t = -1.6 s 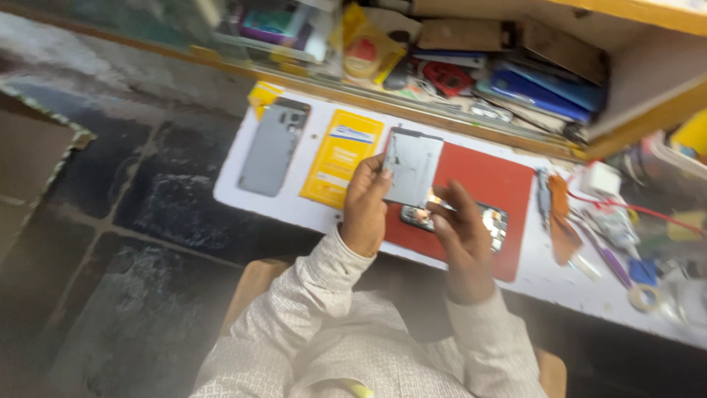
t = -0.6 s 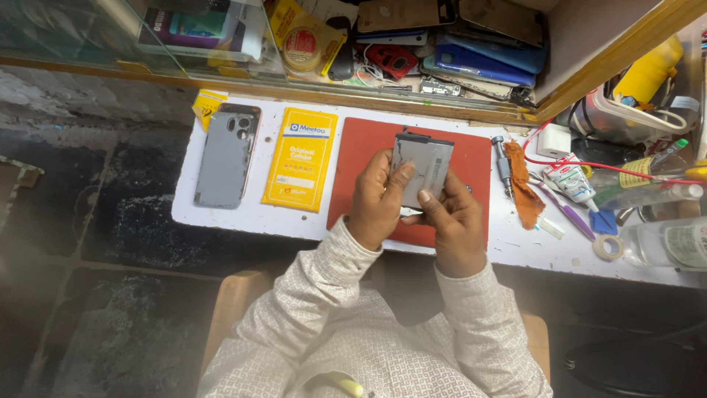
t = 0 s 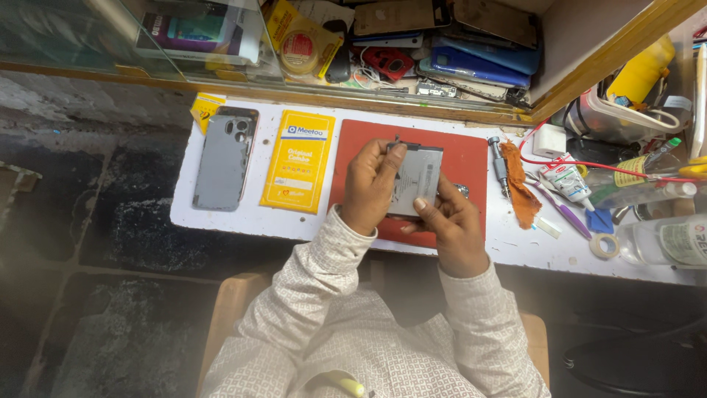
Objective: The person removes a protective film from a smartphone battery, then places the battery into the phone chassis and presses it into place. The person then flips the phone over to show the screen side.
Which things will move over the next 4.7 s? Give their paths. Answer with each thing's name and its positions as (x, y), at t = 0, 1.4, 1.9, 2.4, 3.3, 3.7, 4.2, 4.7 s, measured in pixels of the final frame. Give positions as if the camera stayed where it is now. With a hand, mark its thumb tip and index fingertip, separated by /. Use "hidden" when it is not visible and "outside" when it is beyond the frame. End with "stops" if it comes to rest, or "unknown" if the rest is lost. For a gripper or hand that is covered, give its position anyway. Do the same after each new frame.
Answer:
left hand: (397, 149)/(402, 156) (394, 152)/(407, 157) (391, 153)/(406, 152) (402, 168)/(412, 155) (398, 170)/(410, 161) (389, 177)/(401, 162) (393, 175)/(403, 157) (396, 173)/(407, 160)

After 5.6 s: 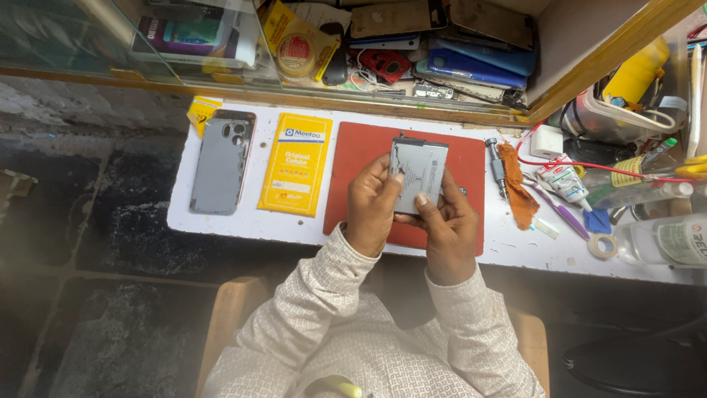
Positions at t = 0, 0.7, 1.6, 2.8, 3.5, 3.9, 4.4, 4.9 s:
silver smartphone battery: (418, 177) (421, 178) (433, 141) (420, 122) stops
left hand: (400, 176)/(408, 155) (401, 176)/(409, 156) (422, 135)/(437, 117) (417, 112)/(418, 95) stops
right hand: (421, 196)/(432, 160) (421, 198)/(434, 163) (436, 139)/(466, 88) (430, 119)/(433, 113) (428, 121)/(424, 112) stops

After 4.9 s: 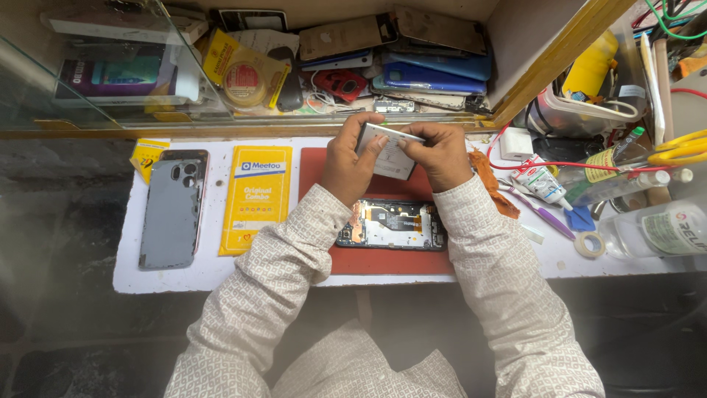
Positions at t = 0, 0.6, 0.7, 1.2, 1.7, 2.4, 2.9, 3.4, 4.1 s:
left hand: (385, 138)/(382, 119) (382, 138)/(378, 120) (382, 138)/(379, 120) (382, 139)/(379, 120) (379, 137)/(378, 121) (379, 149)/(373, 137) (379, 150)/(376, 137) (378, 154)/(381, 140) (368, 149)/(380, 134)

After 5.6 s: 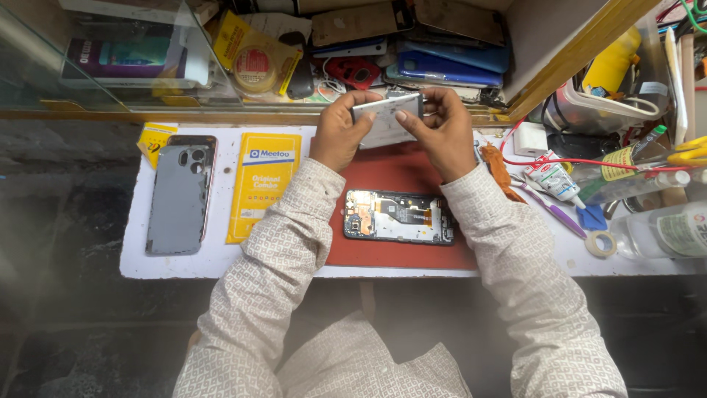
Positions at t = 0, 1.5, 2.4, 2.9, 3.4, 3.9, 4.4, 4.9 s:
silver smartphone battery: (387, 122) (404, 126) stops
left hand: (375, 116)/(380, 100) (391, 122)/(388, 108) (404, 102)/(408, 98) (403, 104)/(407, 100) (400, 104)/(403, 101) (397, 104)/(400, 103) (396, 104)/(399, 106) (396, 106)/(402, 98)
right hand: (403, 115)/(419, 97) (426, 109)/(422, 103) (432, 107)/(427, 93) (427, 107)/(424, 95) (420, 115)/(418, 100) stops

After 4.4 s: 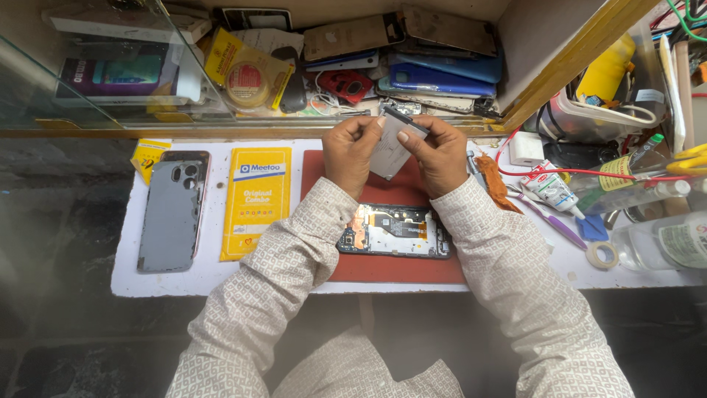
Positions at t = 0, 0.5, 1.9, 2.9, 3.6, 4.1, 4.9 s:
left hand: (381, 123)/(386, 124) (382, 125)/(389, 116) (387, 129)/(396, 113) (384, 124)/(390, 111) (384, 123)/(392, 120) (383, 139)/(395, 112) (389, 133)/(394, 128)

